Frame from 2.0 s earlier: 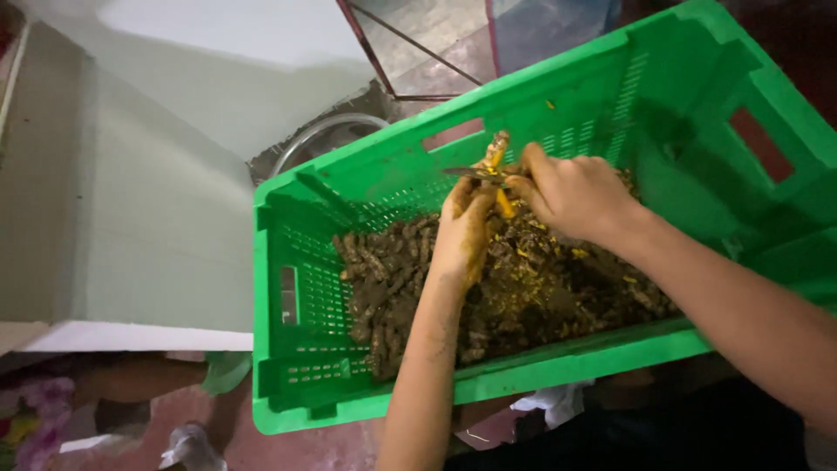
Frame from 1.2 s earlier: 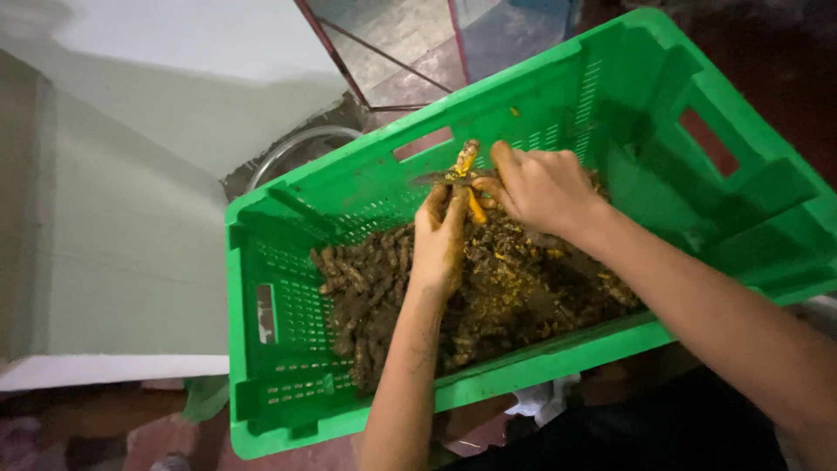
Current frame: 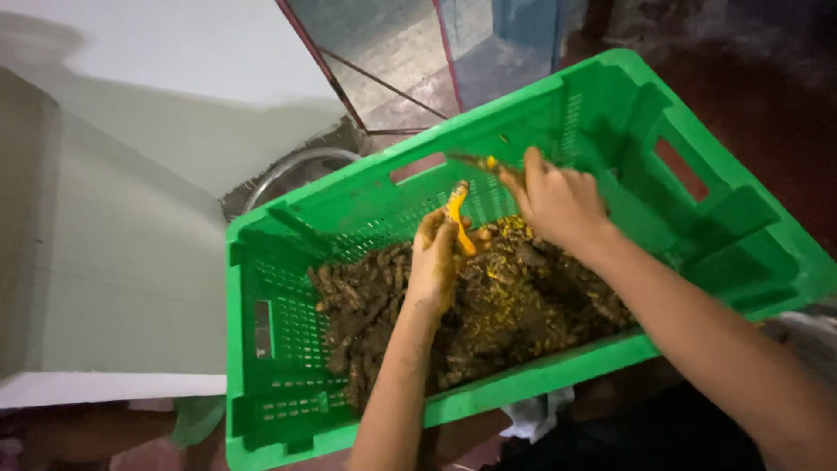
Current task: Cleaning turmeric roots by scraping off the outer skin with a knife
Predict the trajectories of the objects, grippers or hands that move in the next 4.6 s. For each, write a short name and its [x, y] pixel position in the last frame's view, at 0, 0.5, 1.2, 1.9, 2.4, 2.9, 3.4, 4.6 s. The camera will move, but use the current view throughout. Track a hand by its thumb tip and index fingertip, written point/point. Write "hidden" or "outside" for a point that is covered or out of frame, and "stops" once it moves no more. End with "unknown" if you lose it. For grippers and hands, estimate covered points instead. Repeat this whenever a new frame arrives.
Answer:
small paring knife: [485, 164] [469, 189] [451, 206] [444, 215] [488, 179] [446, 210] [446, 216] [442, 219]
partly peeled turmeric root: [456, 217] [457, 220] [462, 221] [457, 219] [455, 219] [447, 224] [450, 224] [451, 236]
left hand: [452, 221]/[454, 209] [452, 220]/[456, 209] [457, 207]/[442, 198] [455, 219]/[448, 205] [444, 215]/[451, 209] [446, 223]/[432, 213] [459, 225]/[439, 213] [453, 227]/[452, 232]
right hand: [503, 182]/[533, 161] [481, 197]/[500, 171] [474, 218]/[488, 188] [468, 224]/[476, 192] [510, 192]/[521, 171] [466, 220]/[479, 190] [470, 229]/[481, 197] [463, 224]/[482, 201]

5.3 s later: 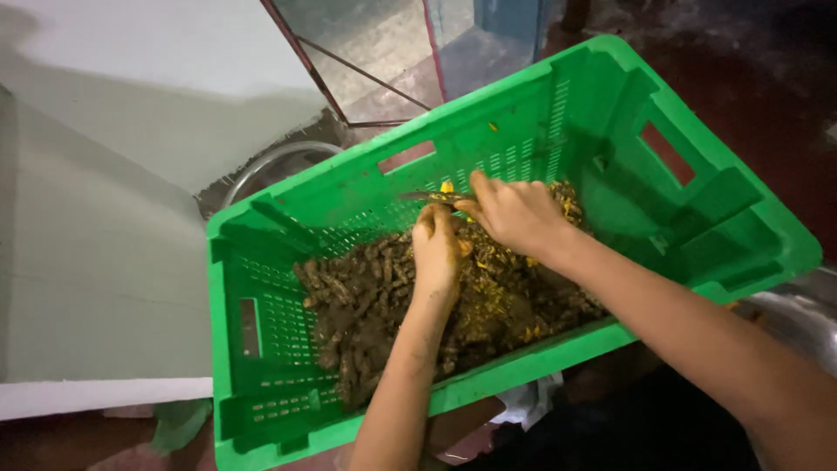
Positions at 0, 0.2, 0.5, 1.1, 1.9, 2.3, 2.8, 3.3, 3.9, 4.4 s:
small paring knife: [439, 198] [457, 173] [464, 168] [467, 154] [471, 152] [456, 186] [478, 146] [458, 211] [467, 198] [508, 140]
partly peeled turmeric root: [450, 217] [447, 222] [454, 216] [463, 216] [457, 212] [447, 201] [482, 203] [455, 205] [470, 204] [480, 202]
left hand: [440, 208]/[449, 209] [441, 212]/[453, 213] [455, 198]/[454, 205] [465, 210]/[464, 211] [461, 209]/[460, 216] [462, 198]/[457, 194] [501, 211]/[503, 199] [460, 209]/[474, 218] [471, 208]/[488, 214] [489, 214]/[493, 210]
right hand: [463, 206]/[475, 177] [472, 182]/[490, 162] [482, 179]/[496, 172] [482, 170]/[500, 149] [482, 165]/[502, 157] [482, 190]/[492, 182] [498, 157]/[513, 143] [477, 214]/[485, 193] [489, 203]/[498, 183] [526, 152]/[538, 149]

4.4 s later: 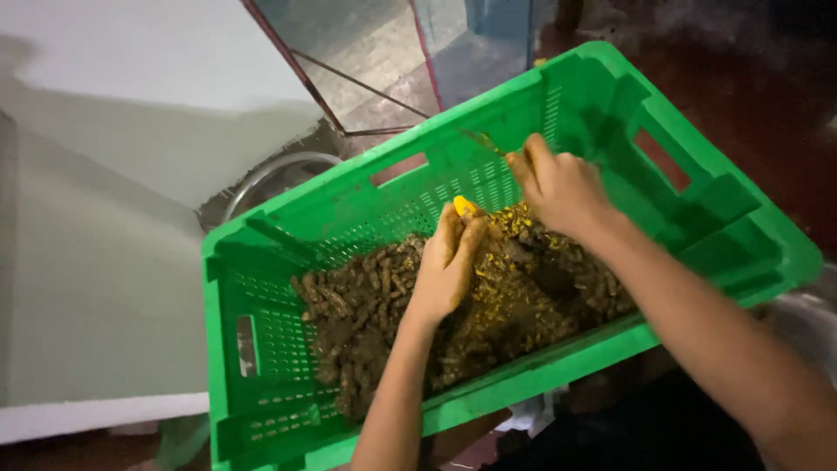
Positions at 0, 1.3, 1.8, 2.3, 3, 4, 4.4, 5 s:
small paring knife: [494, 148] [421, 222] [426, 213] [425, 212] [406, 263] [398, 266] [397, 238] [438, 180]
partly peeled turmeric root: [467, 213] [425, 224] [413, 216] [412, 222] [388, 220] [388, 220] [375, 218] [427, 240]
left hand: [477, 225]/[480, 220] [420, 238]/[426, 190] [400, 222]/[410, 174] [380, 213]/[408, 185] [373, 205]/[388, 180] [373, 206]/[382, 182] [363, 203]/[368, 178] [422, 219]/[428, 206]
right hand: [513, 160]/[526, 155] [449, 235]/[441, 218] [449, 229]/[438, 214] [449, 232]/[440, 217] [435, 272]/[415, 251] [428, 277]/[413, 260] [422, 282]/[414, 263] [430, 212]/[445, 195]

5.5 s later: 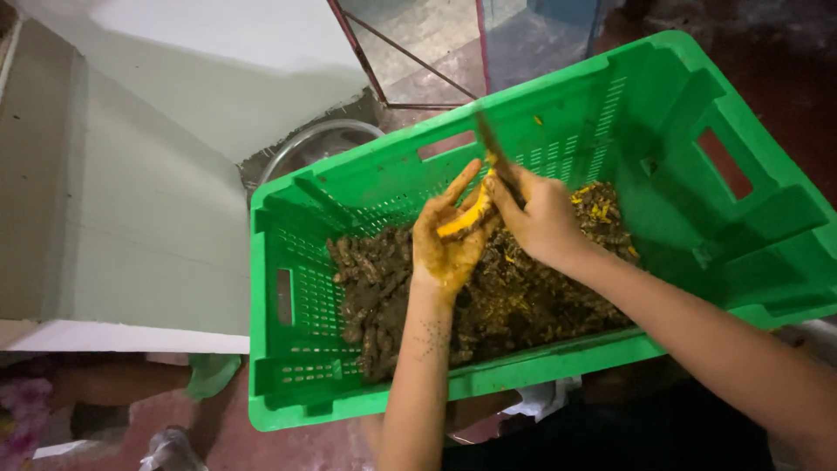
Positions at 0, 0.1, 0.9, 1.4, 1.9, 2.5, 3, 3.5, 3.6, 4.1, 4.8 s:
small paring knife: [496, 154] [478, 164] [463, 184] [455, 213] [447, 226] [463, 179] [456, 214] [455, 207] [447, 222] [437, 237] [450, 226]
partly peeled turmeric root: [469, 215] [467, 211] [455, 204] [459, 206] [449, 201] [456, 196] [434, 199] [433, 199] [432, 203] [425, 200] [431, 205]
left hand: [449, 197]/[475, 165] [445, 194]/[472, 164] [429, 191]/[453, 168] [426, 191]/[456, 173] [414, 188]/[443, 171] [453, 186]/[465, 159] [418, 188]/[437, 164] [409, 180]/[431, 174] [406, 185]/[430, 181] [394, 185]/[418, 177] [402, 185]/[429, 184]
right hand: [489, 180]/[494, 186] [491, 188]/[506, 168] [487, 213]/[479, 193] [484, 236]/[472, 209] [471, 253]/[456, 234] [486, 200]/[476, 181] [481, 228]/[472, 205] [482, 223]/[473, 197] [477, 238]/[464, 217] [470, 251]/[457, 230] [472, 245]/[466, 227]

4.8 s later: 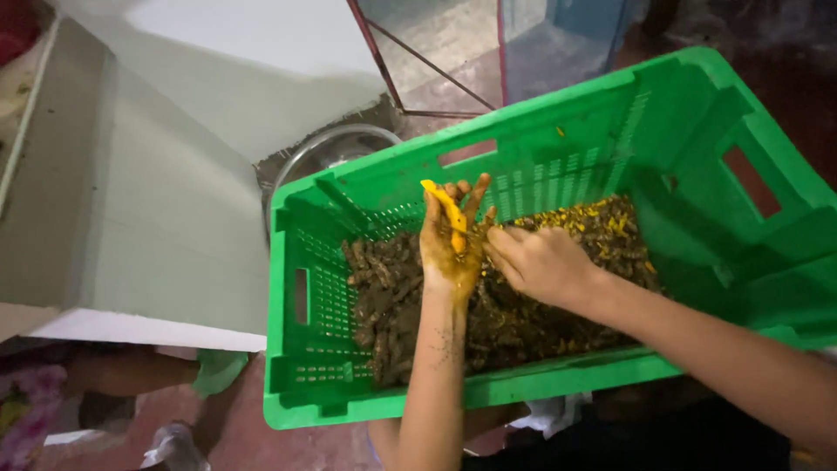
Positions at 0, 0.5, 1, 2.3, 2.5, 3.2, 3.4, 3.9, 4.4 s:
small paring knife: [471, 234] [455, 248] [470, 228] [466, 244] [469, 246] [468, 233] [463, 234] [471, 229] [465, 235]
partly peeled turmeric root: [452, 212] [441, 217] [458, 231] [444, 231] [444, 229] [461, 235] stops
left hand: [425, 192]/[452, 192] [411, 199]/[438, 195] [433, 192]/[464, 197] [423, 197]/[440, 209] [422, 191]/[441, 202] [452, 190]/[466, 202] [460, 192]/[476, 191] [464, 200]/[495, 172] [465, 200]/[496, 173]

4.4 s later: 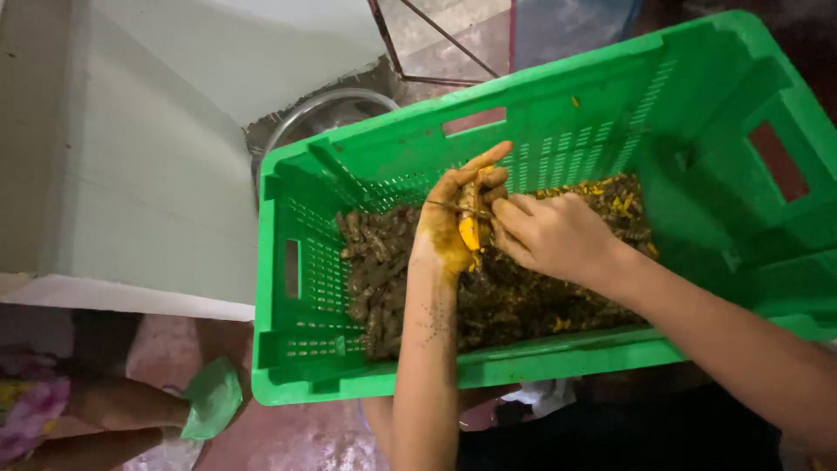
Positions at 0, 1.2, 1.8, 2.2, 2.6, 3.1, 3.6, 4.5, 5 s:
small paring knife: [468, 211] [492, 172] [521, 161] [543, 139] [517, 153] [518, 157] [587, 123] [549, 117] [510, 158]
partly peeled turmeric root: [469, 213] [466, 199] [495, 209] [509, 180] [521, 174] [522, 175] [526, 179] [517, 182] [503, 194]
left hand: [470, 173]/[504, 144] [458, 158]/[476, 131] [498, 183]/[491, 139] [503, 170]/[523, 155] [548, 194]/[522, 149] [539, 203]/[514, 157] [525, 194]/[516, 184] [533, 176]/[533, 136] [505, 162]/[520, 133]
right hand: [496, 227]/[502, 211] [516, 196]/[510, 196] [524, 196]/[523, 173] [543, 167]/[545, 145] [540, 181]/[540, 157] [544, 185]/[542, 165] [555, 141]/[561, 155] [561, 146]/[545, 149] [527, 182]/[529, 154]

